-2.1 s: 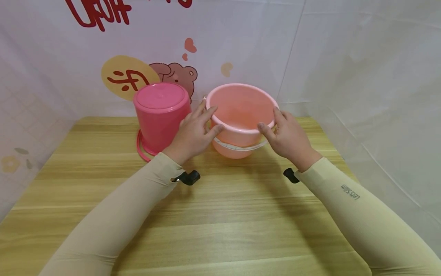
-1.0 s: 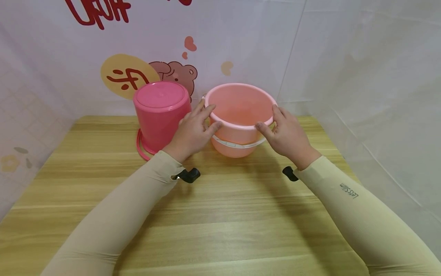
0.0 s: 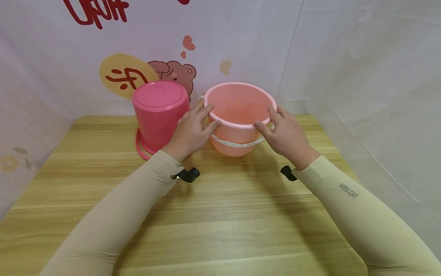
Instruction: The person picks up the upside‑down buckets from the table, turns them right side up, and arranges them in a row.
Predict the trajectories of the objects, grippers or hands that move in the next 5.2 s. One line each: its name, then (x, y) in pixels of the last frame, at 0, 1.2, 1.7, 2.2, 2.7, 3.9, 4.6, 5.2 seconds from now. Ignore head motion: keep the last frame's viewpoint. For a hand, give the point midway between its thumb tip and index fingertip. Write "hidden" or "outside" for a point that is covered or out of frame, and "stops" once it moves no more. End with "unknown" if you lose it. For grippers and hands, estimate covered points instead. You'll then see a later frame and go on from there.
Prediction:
right hand: (262, 113) (261, 109) (261, 105) (261, 103) (243, 109) (175, 160) (176, 165) (177, 164)

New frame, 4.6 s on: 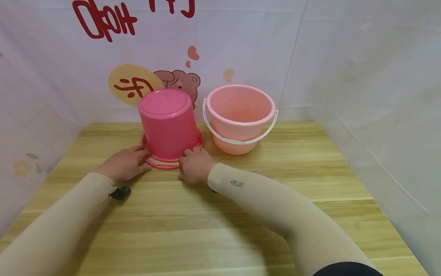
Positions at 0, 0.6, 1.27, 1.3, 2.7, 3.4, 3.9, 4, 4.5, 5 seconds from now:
hot pink bucket: (169, 126) (168, 127) (165, 130) (165, 130) (161, 125) (161, 117) (160, 114) (160, 115) (162, 123) (162, 126)
left hand: (151, 161) (152, 164) (151, 167) (151, 167) (140, 157) (138, 147) (134, 139) (134, 136) (132, 129) (134, 126)
right hand: (180, 170) (181, 169) (184, 167) (184, 167) (178, 156) (178, 147) (177, 139) (177, 138) (178, 134) (180, 131)

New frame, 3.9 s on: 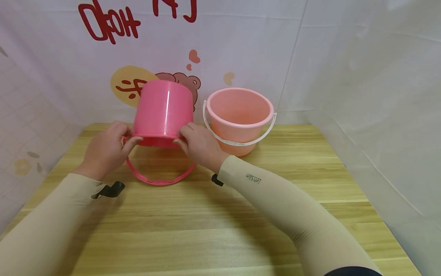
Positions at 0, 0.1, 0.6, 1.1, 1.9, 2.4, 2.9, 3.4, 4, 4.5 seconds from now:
hot pink bucket: (163, 115) (163, 116) (165, 123) (165, 125) (163, 136) (163, 138) (163, 139) (162, 137) (160, 132) (158, 128)
left hand: (136, 139) (136, 137) (134, 130) (136, 126) (136, 123) (135, 119) (131, 119) (128, 116) (126, 112) (126, 116)
right hand: (178, 140) (178, 139) (179, 135) (181, 132) (178, 130) (179, 123) (181, 115) (183, 114) (185, 116) (188, 112)

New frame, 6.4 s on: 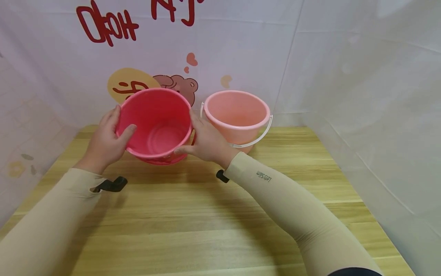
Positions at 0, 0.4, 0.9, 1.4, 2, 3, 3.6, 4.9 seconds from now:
left hand: (126, 114) (127, 116) (130, 118) (134, 115) (134, 112) (136, 109) (136, 110) (140, 115)
right hand: (177, 127) (177, 125) (179, 123) (180, 122) (180, 121) (181, 119) (180, 120) (179, 115)

